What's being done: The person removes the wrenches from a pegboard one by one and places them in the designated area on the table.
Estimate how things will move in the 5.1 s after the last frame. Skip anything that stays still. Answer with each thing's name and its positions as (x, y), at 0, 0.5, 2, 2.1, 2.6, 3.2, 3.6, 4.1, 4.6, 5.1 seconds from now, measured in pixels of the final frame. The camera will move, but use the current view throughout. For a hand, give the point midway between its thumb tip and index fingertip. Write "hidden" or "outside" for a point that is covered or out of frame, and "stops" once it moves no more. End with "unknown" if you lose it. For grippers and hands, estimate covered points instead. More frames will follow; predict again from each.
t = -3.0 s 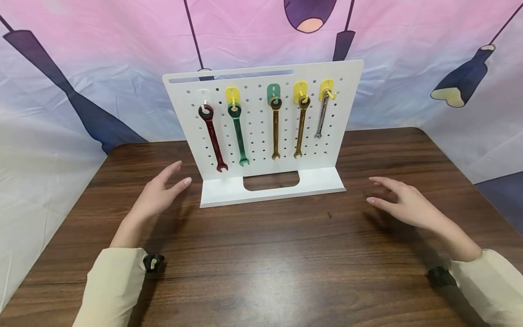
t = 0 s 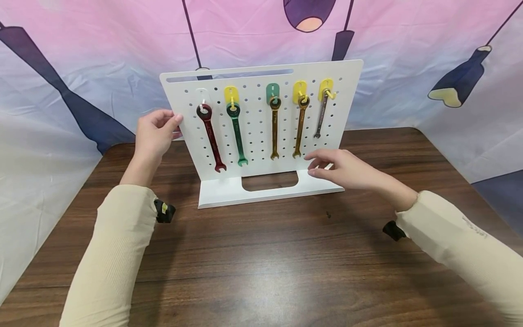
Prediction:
red wrench: (212, 139) (212, 139) (212, 139) (212, 139) (212, 139) (213, 140) (214, 147) (217, 152) stops
right hand: (301, 167) (278, 163) (222, 155) (219, 154) (214, 143) (205, 136) stops

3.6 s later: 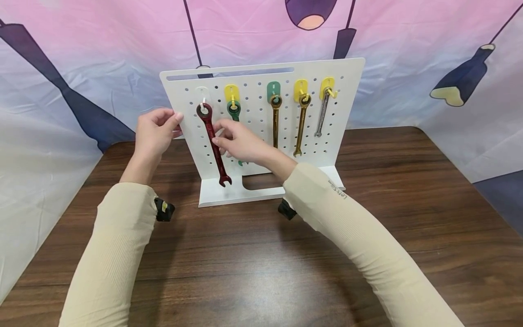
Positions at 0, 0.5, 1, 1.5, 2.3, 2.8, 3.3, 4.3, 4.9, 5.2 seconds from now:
red wrench: (215, 146) (218, 151) (216, 152) (219, 154) (263, 185) (280, 213) (285, 228) (282, 239) stops
right hand: (205, 137) (206, 136) (204, 135) (205, 138) (251, 170) (270, 198) (278, 213) (276, 221) (275, 216) (273, 208)

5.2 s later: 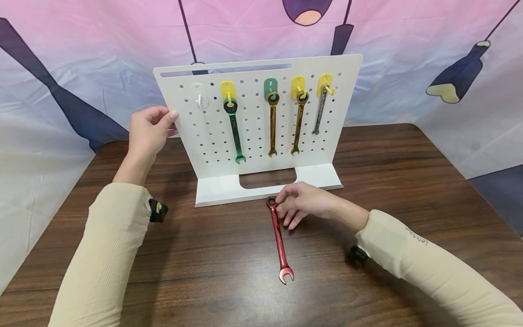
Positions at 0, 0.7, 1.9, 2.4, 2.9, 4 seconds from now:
green wrench: (235, 132) (235, 132) (235, 132) (236, 134) (239, 141) (242, 142)
right hand: (271, 208) (262, 183) (231, 130) (227, 125) (229, 127) (232, 125)

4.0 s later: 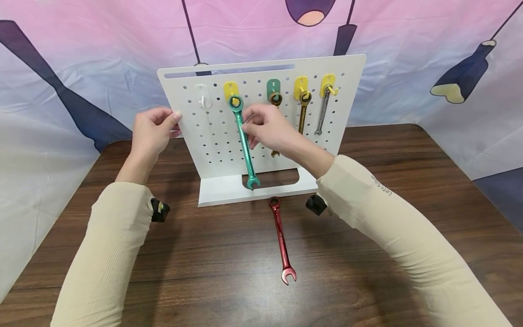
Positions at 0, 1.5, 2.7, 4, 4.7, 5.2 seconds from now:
green wrench: (244, 143) (282, 179) (305, 220) (302, 233) stops
right hand: (235, 126) (273, 163) (297, 203) (302, 207) (298, 189) (292, 175)

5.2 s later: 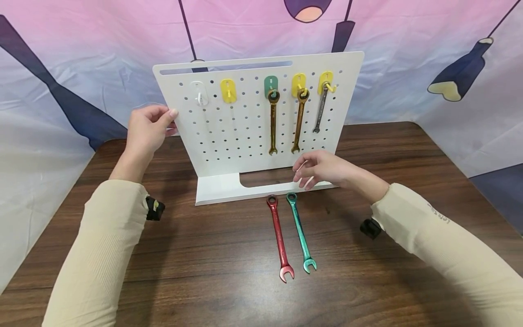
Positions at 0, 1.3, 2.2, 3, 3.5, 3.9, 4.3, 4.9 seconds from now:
large gold wrench: (273, 124) (273, 124) (277, 131) (281, 136) (281, 134) (282, 133) (285, 136) (299, 152)
right hand: (290, 173) (269, 122) (268, 121) (271, 122) (271, 119) (272, 117) (277, 121) (291, 138)

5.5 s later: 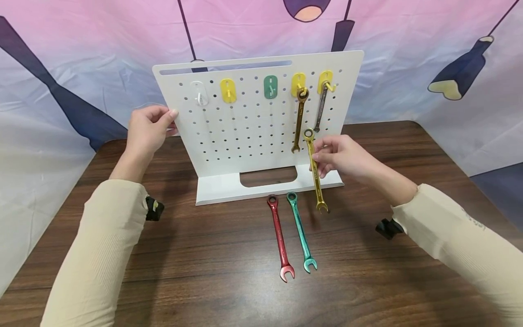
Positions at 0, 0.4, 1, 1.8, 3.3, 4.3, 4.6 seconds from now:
large gold wrench: (315, 171) (323, 189) (324, 215) (322, 224) stops
right hand: (306, 158) (314, 175) (314, 202) (313, 212) (313, 192) (308, 135) (303, 122)

